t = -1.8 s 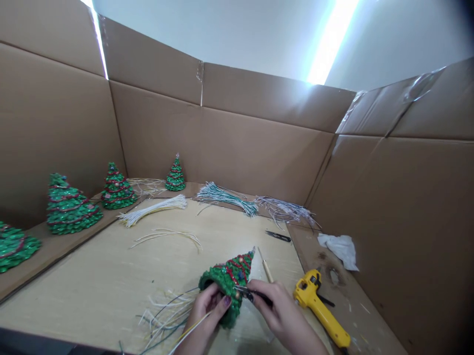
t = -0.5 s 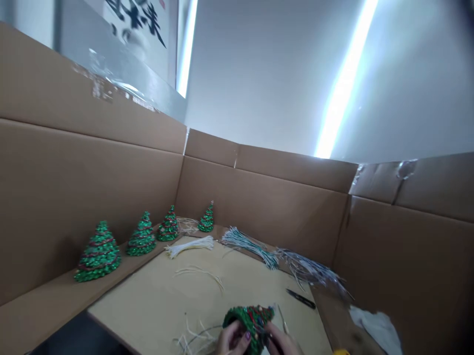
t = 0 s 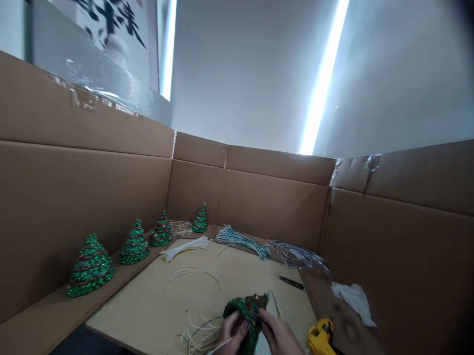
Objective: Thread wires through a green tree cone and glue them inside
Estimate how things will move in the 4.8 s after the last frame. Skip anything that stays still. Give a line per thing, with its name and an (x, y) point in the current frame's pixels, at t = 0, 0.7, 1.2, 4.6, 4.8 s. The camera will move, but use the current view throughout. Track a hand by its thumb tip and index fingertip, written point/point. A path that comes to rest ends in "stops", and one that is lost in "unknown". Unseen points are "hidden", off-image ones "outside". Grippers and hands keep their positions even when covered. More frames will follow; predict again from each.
black-handled thread snips: (264, 322) (262, 322) (263, 323) outside outside

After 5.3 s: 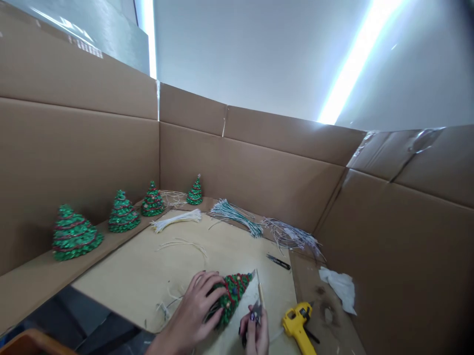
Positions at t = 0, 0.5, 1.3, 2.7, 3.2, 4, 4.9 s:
green tree cone with trailing wires: (230, 294) (231, 293) (231, 295) (229, 299) (214, 295) stops
black-handled thread snips: hidden hidden (256, 318) (253, 324) (237, 322) (222, 312) (222, 308)
left hand: (216, 306)/(228, 296) (219, 309)/(231, 303) (225, 309)/(230, 300) (224, 312)/(230, 303) (203, 308)/(214, 298) (203, 306)/(216, 287) (204, 305)/(218, 282)

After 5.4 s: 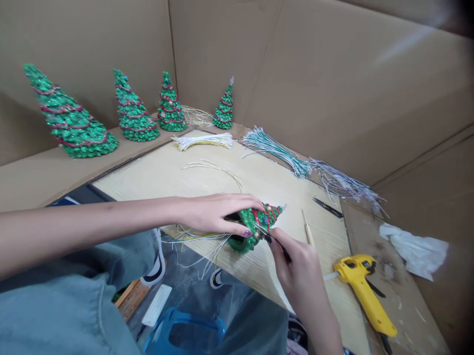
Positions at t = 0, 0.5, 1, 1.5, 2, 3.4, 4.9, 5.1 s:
green tree cone with trailing wires: (253, 224) (254, 223) (256, 227) (242, 237) (237, 237) (256, 214) (261, 210) (261, 210)
black-handled thread snips: (270, 240) (305, 235) (300, 236) stops
yellow and white wire: (214, 167) (214, 167) (214, 167) (214, 167) (216, 166) (264, 248) (344, 285) (317, 284)
left hand: (252, 235)/(269, 215) (249, 228)/(260, 223) (252, 238)/(260, 236) (258, 242)/(259, 237) (244, 236)/(255, 235) (238, 208)/(248, 205) (262, 249)/(239, 255) (261, 254)/(240, 260)
right hand: (271, 239)/(265, 251) (306, 240)/(300, 233) (301, 243)/(299, 230) (257, 164)/(254, 158) (213, 162)/(215, 157) (265, 248)/(254, 247) (310, 259)/(303, 252) (278, 253)/(272, 254)

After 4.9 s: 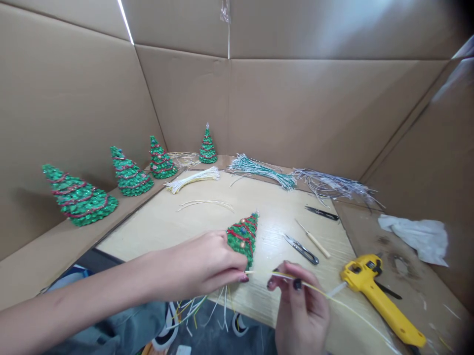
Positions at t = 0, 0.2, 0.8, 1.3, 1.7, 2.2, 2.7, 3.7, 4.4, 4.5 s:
green tree cone with trailing wires: (242, 239) (242, 239) (243, 242) (248, 251) (244, 258) (246, 257) (240, 260) (227, 275) (229, 267) (229, 267)
yellow and white wire: (326, 296) (304, 301) (312, 293) (310, 290) (305, 289) (298, 292) (293, 301) (293, 310) (272, 327) (270, 331)
left hand: (247, 277)/(228, 288) (247, 282)/(230, 294) (226, 245)/(244, 230) (224, 241)/(245, 236) (226, 241)/(244, 232) (227, 292)/(251, 242) (226, 269)/(238, 236) (216, 322)/(200, 304) (210, 289)/(207, 284) (209, 288)/(207, 283)
right hand: (293, 277)/(285, 271) (265, 276)/(258, 280) (277, 267)/(275, 268) (276, 262)/(273, 263) (271, 261)/(268, 262) (263, 263)/(260, 263) (253, 265)/(248, 271) (251, 275)/(244, 281) (243, 278)/(236, 284) (242, 279)/(234, 284)

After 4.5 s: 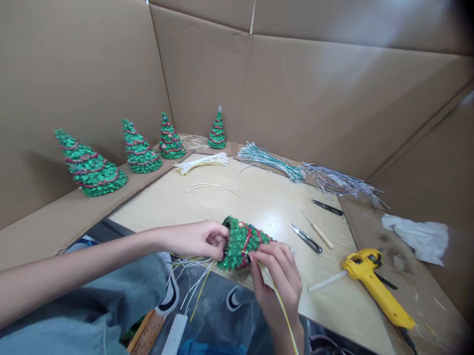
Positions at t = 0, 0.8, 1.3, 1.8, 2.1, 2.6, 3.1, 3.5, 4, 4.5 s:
green tree cone with trailing wires: (244, 244) (243, 245) (246, 243) (245, 244) (246, 243) (250, 246) (254, 247) (253, 244) stops
black-handled thread snips: (307, 240) (307, 240) (307, 240) (307, 240) (307, 240) (307, 240) (301, 234) (302, 237) (300, 234) (305, 235)
yellow and white wire: (281, 302) (275, 306) (271, 309) (290, 302) (300, 300) (393, 271) hidden hidden hidden hidden
left hand: (223, 262)/(221, 257) (223, 264)/(220, 261) (224, 263)/(220, 259) (231, 266)/(225, 260) (237, 262)/(226, 260) (230, 241)/(219, 241) (227, 280)/(261, 234) (232, 276)/(260, 238) (237, 278)/(259, 236) (237, 278)/(259, 235)
right hand: (255, 256)/(249, 259) (251, 257)/(247, 260) (249, 257)/(242, 260) (263, 253)/(258, 255) (275, 251)/(271, 250) (302, 245)/(291, 256) (302, 242)/(300, 245) (305, 241)/(299, 238) (299, 236)/(294, 235) (313, 227)/(310, 226)

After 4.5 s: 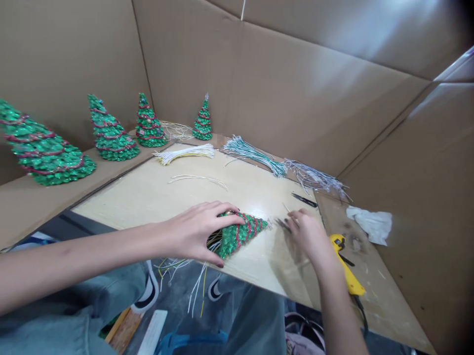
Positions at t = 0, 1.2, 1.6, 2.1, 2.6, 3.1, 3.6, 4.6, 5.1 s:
green tree cone with trailing wires: (238, 231) (239, 229) (238, 230) (238, 230) (238, 228) (238, 228) (238, 228) (234, 224) (232, 220)
black-handled thread snips: (285, 225) (284, 225) (262, 237) (258, 243) (257, 240) (258, 238) (254, 236) (246, 230) (244, 221)
left hand: (222, 266)/(245, 224) (223, 263)/(246, 220) (226, 267)/(248, 213) (226, 266)/(250, 211) (223, 266)/(248, 208) (224, 267)/(247, 209) (225, 266)/(247, 211) (234, 256)/(238, 211) (236, 248)/(237, 205)
right hand: (293, 216)/(290, 216) (285, 225)/(283, 227) (264, 238)/(262, 251) (265, 250)/(255, 240) (268, 248)/(259, 242) (269, 245)/(257, 238) (266, 243)/(257, 241) (259, 229)/(269, 234) (250, 219)/(265, 234)

